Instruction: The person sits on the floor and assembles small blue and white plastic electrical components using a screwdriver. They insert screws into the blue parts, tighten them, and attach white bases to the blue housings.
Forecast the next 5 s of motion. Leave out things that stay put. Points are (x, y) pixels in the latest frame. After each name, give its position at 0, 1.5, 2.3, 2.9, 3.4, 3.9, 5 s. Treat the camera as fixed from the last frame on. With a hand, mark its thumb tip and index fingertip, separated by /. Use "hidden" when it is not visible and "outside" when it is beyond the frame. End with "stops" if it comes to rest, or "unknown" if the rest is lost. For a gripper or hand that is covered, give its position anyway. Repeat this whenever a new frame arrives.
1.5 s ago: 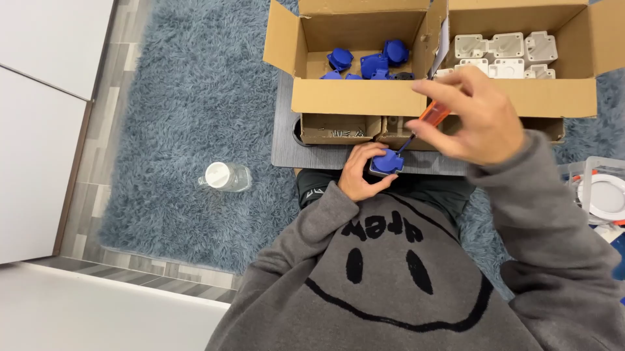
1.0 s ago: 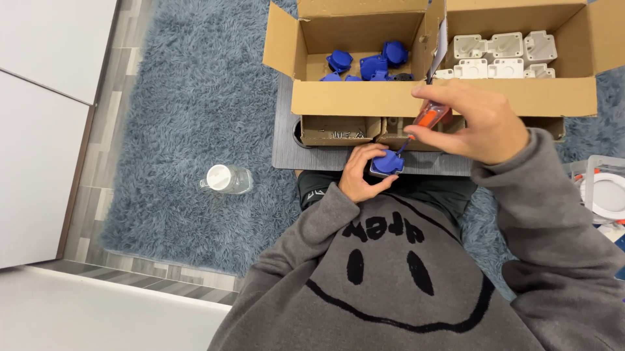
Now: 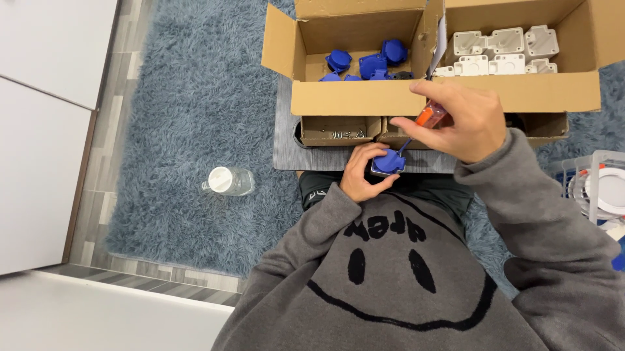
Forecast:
right hand: (401, 116)/(417, 85) (407, 127)/(399, 88) (410, 130)/(403, 94) (437, 138)/(405, 99) (394, 130)/(412, 91) (409, 132)/(406, 96) (404, 130)/(412, 89)

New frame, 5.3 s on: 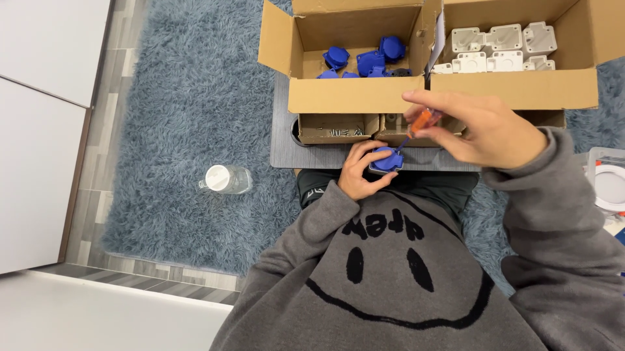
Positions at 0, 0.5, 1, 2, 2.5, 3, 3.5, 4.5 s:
orange-handled screwdriver: (421, 122) (421, 124) (425, 127) (396, 123) (399, 126) (440, 132) (454, 138) (468, 146)
left hand: (393, 174)/(390, 152) (393, 174)/(390, 151) (394, 173)/(389, 151) (396, 173)/(391, 152) (396, 172)/(391, 151) (376, 153)/(365, 135) (353, 133)/(352, 121) (356, 138)/(360, 128)
right hand: (425, 134)/(407, 94) (424, 140)/(405, 97) (411, 128)/(420, 92) (394, 126)/(412, 112) (398, 128)/(417, 114) (449, 139)/(482, 128) (470, 144)/(510, 135) (484, 149)/(533, 140)

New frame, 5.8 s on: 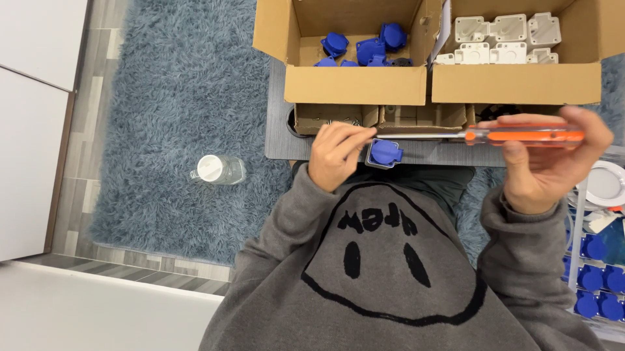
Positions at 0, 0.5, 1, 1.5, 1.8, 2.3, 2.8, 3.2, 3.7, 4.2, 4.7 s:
orange-handled screwdriver: (493, 136) (497, 140) (464, 137) (438, 144) (444, 145) (437, 142) (434, 142) (431, 142) (427, 144) (424, 140) (422, 143)
small metal screw: (373, 136) (401, 156) (396, 151) (393, 158) (392, 159) (389, 159) (391, 161) (391, 162) hidden hidden hidden
left hand: (363, 141)/(374, 132) (395, 171)/(398, 140) (394, 159)/(392, 137) (394, 164)/(392, 142) stops
right hand: (509, 139)/(565, 114) (507, 144)/(581, 111) (462, 146)/(514, 112) (432, 154)/(462, 117) (412, 142)/(460, 108) (441, 160)/(443, 110) (423, 144)/(436, 104) (438, 158)/(432, 105) (411, 147)/(419, 107) (412, 149)/(422, 111) (438, 156)/(413, 109)

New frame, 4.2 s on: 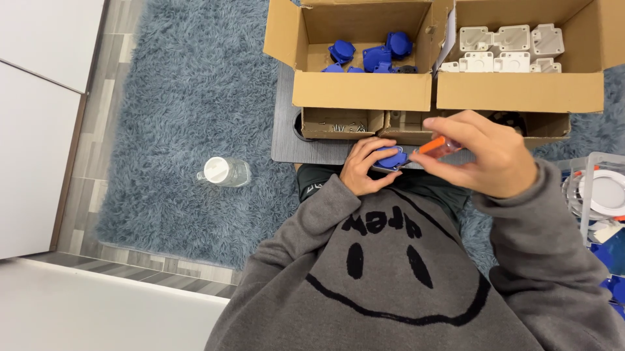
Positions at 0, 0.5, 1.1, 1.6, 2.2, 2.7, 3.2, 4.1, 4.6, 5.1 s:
orange-handled screwdriver: (431, 147) (429, 150) (428, 150) (425, 148) (428, 149) (436, 150) (438, 130) (388, 117) (414, 121) (464, 159)
small metal screw: hidden hidden hidden hidden hidden hidden hidden (321, 106) (339, 105) (361, 144)
left hand: (396, 172)/(395, 150) (397, 172)/(396, 150) (397, 172)/(395, 149) (398, 172)/(396, 150) (398, 172)/(396, 150) (399, 169)/(395, 147) (400, 166)/(395, 145) (400, 163)/(400, 144) (400, 169)/(400, 148) (360, 156)/(351, 131)
right hand: (419, 155)/(429, 119) (445, 163)/(421, 117) (414, 158)/(417, 116) (416, 160)/(422, 122) (431, 164)/(425, 127) (422, 142)/(449, 114) (446, 134)/(488, 120) (396, 123)/(418, 110) (424, 129)/(454, 119) (489, 170)/(527, 162)

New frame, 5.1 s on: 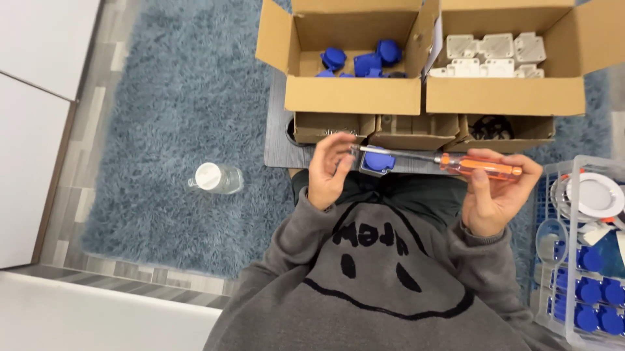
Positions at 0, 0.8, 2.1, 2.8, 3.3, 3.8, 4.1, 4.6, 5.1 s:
orange-handled screwdriver: (451, 161) (455, 172) (402, 184) (334, 143) (355, 140) (375, 155) (369, 149) (373, 157) (376, 160)
small metal screw: (353, 147) (360, 160) hidden (370, 163) hidden hidden hidden hidden hidden
left hand: (351, 159)/(342, 135) (357, 167)/(358, 161) (402, 201)/(407, 163) (352, 153)/(316, 120) (372, 157)/(352, 115) (373, 151)/(390, 129) (375, 156)/(385, 130) (366, 150)/(386, 132) (370, 156)/(392, 137)
right hand: (475, 171)/(510, 162) (479, 182)/(510, 172) (388, 195)/(409, 166) (374, 172)/(391, 145) (376, 174)/(391, 149) (375, 177)/(389, 154) stops

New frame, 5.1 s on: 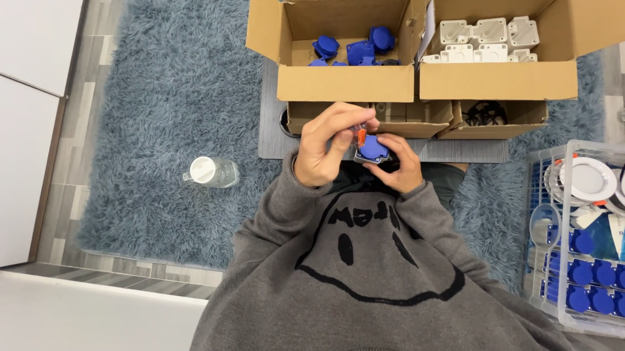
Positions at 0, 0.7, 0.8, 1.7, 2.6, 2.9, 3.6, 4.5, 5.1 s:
left hand: (356, 131)/(377, 111) (359, 131)/(376, 111) (357, 130)/(379, 112) (375, 146)/(380, 113) (358, 134)/(383, 116) (372, 143)/(381, 117) (364, 145)/(380, 118) (362, 138)/(378, 114) (369, 138)/(374, 110)

